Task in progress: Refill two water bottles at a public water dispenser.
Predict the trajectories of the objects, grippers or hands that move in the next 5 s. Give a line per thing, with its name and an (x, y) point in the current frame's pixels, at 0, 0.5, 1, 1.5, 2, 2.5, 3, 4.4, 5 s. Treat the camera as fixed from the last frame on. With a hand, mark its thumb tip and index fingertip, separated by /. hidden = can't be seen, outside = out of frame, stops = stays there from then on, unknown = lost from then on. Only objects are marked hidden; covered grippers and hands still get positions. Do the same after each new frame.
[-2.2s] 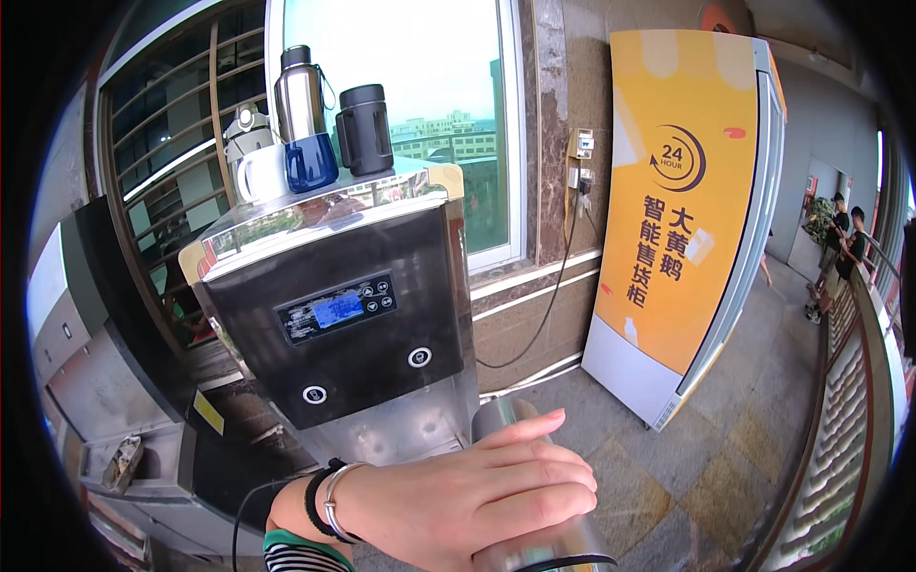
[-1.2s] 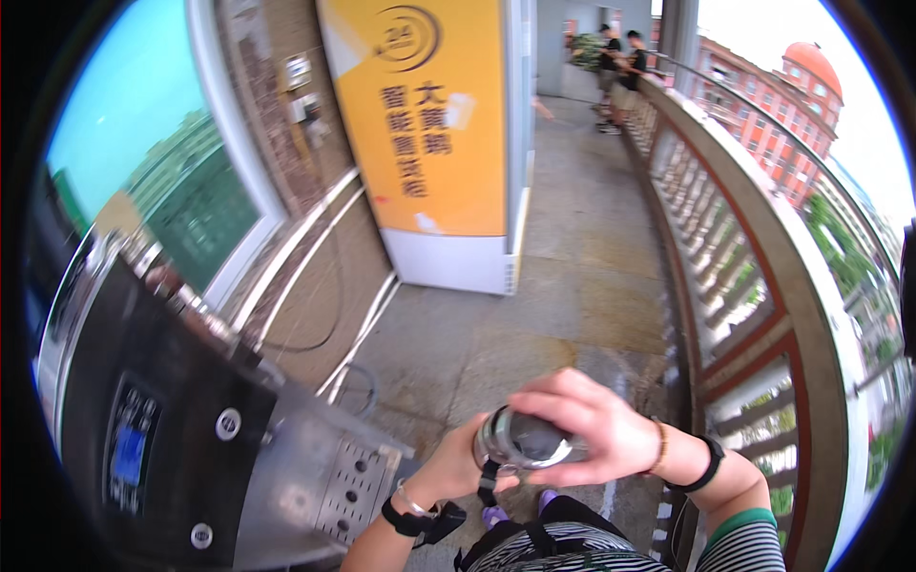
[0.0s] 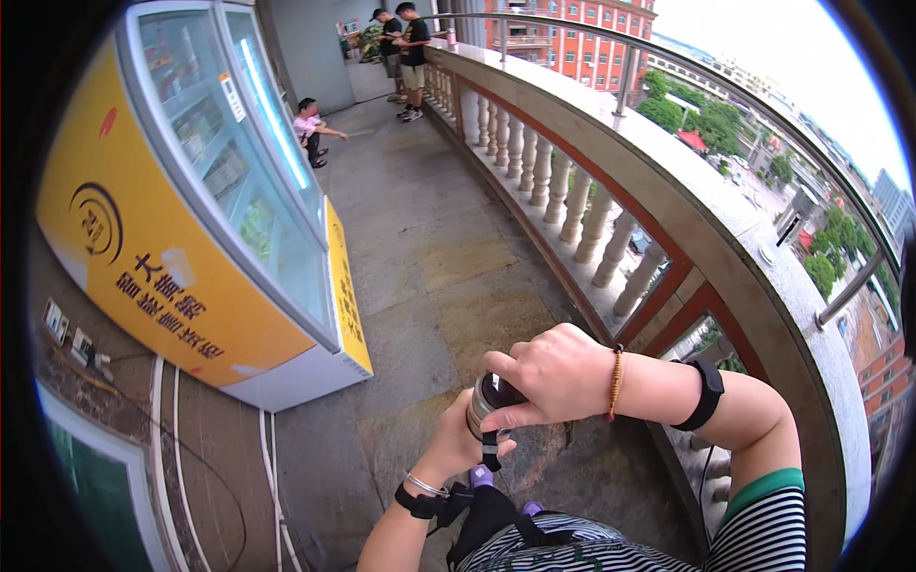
stainless steel thermos with black strap: (490, 412) (511, 307) (632, 281) (699, 216) (710, 138) (721, 157) stops
left hand: (513, 446)/(492, 400) (531, 356)/(528, 314) (616, 332)/(620, 298) (685, 272)/(684, 243) (712, 169)/(707, 148) (721, 180)/(721, 164) (688, 173)/(685, 160) (794, 253)/(796, 227) (797, 251)/(798, 226)
right hand: (513, 425)/(505, 366) (509, 333)/(502, 280) (625, 294)/(636, 265) (701, 242)/(711, 202) (803, 198)/(809, 192) (816, 206)/(822, 202) (793, 192)/(801, 202) (795, 206)/(802, 203) (788, 191)/(794, 204)

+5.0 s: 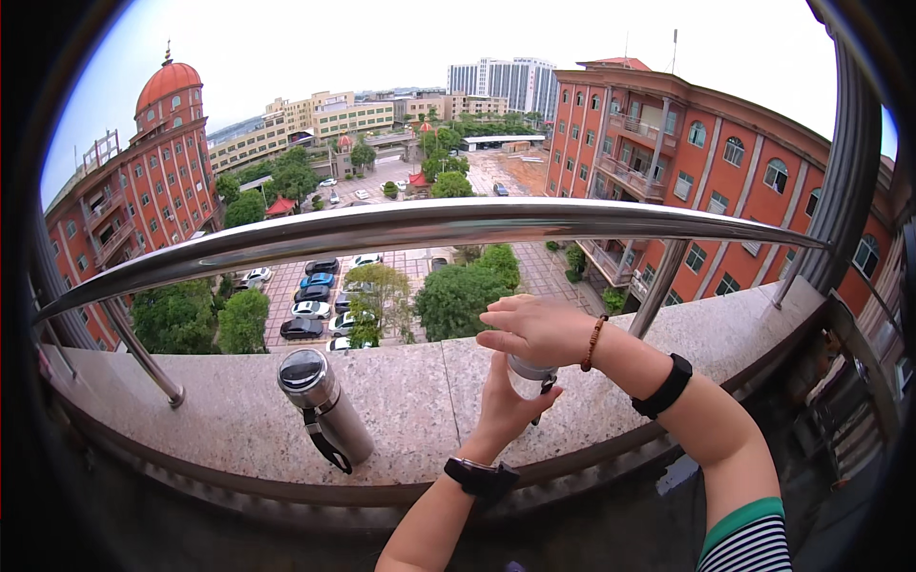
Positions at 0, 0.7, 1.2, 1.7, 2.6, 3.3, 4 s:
stainless steel thermos with black strap: (326, 408) (326, 408) (326, 408) (327, 405) (242, 509) hidden hidden
clear bottle with silver lid and strap: (528, 375) (529, 371) (528, 372) (529, 372) hidden outside (195, 538)
left hand: (559, 389)/(521, 342) (557, 390)/(519, 350) (565, 433)/(550, 424) (332, 409)/(328, 423) (209, 473)/(239, 500) unknown
right hand: (481, 341)/(489, 322) (497, 327)/(501, 304) (557, 385)/(547, 392) (558, 370)/(561, 382) unknown

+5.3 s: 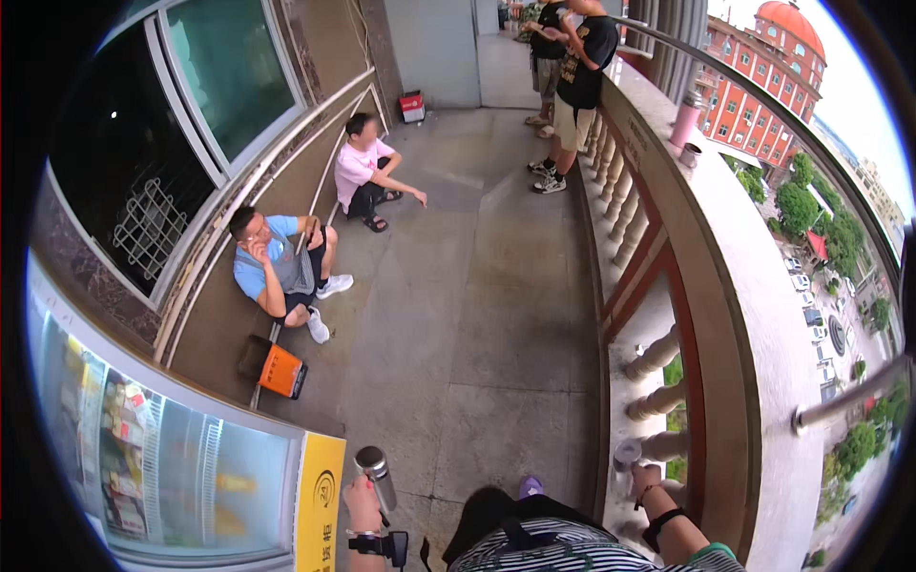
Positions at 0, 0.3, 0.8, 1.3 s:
stainless steel thermos with black strap: (378, 479) (369, 404) (397, 227) (415, 160)
clear bottle with silver lid and strap: (627, 466) (611, 366) (586, 303) (556, 205)
left hand: (362, 474)/(366, 486) (353, 403)/(355, 412) (382, 233)/(384, 237) (409, 159)/(412, 162)
right hand: (632, 466)/(634, 473) (626, 374)/(626, 378) (595, 299)/(595, 301) (566, 206)/(565, 207)

